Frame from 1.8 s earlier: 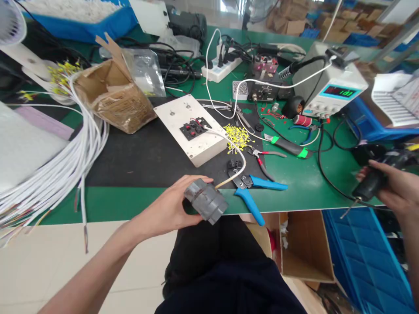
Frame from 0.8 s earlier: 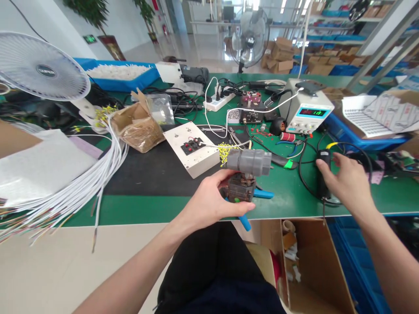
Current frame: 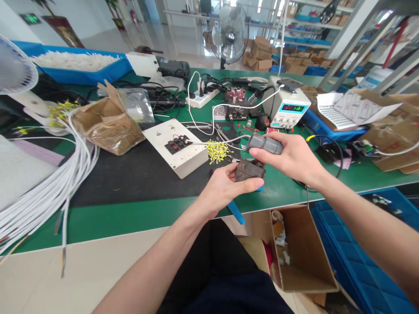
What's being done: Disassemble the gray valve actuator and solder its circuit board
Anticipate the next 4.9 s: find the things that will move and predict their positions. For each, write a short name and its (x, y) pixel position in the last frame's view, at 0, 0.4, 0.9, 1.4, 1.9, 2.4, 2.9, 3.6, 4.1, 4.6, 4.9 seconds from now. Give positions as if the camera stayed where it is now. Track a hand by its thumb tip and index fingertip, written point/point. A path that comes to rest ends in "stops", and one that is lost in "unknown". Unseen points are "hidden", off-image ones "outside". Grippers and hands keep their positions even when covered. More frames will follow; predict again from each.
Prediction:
gray valve actuator: (255, 159) (255, 156) (257, 152) (258, 149) (260, 153) (264, 156) (258, 155) (233, 149) (244, 153) (250, 154) (252, 158)
left hand: (263, 182)/(258, 173) (262, 180)/(257, 169) (267, 173)/(261, 164) (270, 169)/(263, 160) (275, 173)/(265, 162) (280, 177)/(265, 166) (273, 175)/(260, 164) (251, 167)/(250, 158) (262, 172)/(255, 162) (266, 176)/(254, 164) (268, 179)/(255, 166)
right hand: (252, 151)/(258, 148) (249, 147)/(256, 147) (250, 141)/(260, 146) (250, 140)/(261, 144) (254, 140)/(260, 143) (259, 145)/(260, 138) (251, 143)/(257, 142) (229, 134)/(257, 131) (238, 138)/(260, 139) (242, 140)/(253, 141) (244, 145)/(250, 140)

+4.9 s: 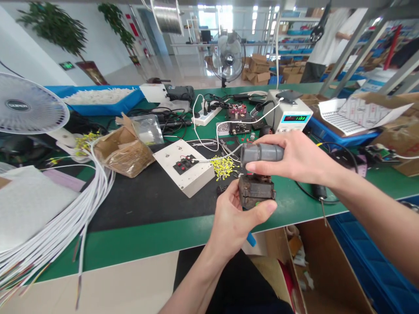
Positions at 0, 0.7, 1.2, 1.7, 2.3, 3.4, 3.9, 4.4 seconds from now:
gray valve actuator: (259, 174) (262, 178) (268, 182) (271, 184) (271, 182) stops
left hand: (276, 201)/(261, 185) (272, 206)/(251, 183) (282, 213)/(252, 181) (282, 221)/(250, 178) (241, 213)/(237, 226) (309, 258)/(315, 267) unknown
right hand: (248, 168)/(254, 160) (264, 189)/(254, 157) (279, 202)/(263, 165) (280, 202)/(267, 167) (273, 190)/(267, 171) (339, 235)/(342, 213) unknown

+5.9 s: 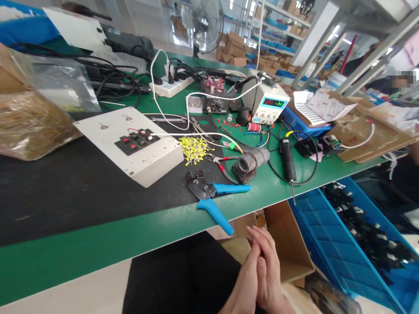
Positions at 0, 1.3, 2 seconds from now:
left hand: (256, 238)/(270, 241) (213, 243)/(217, 241) (210, 244)/(216, 241)
right hand: (259, 255)/(254, 234) (252, 242)/(250, 239) (247, 239)/(246, 235)

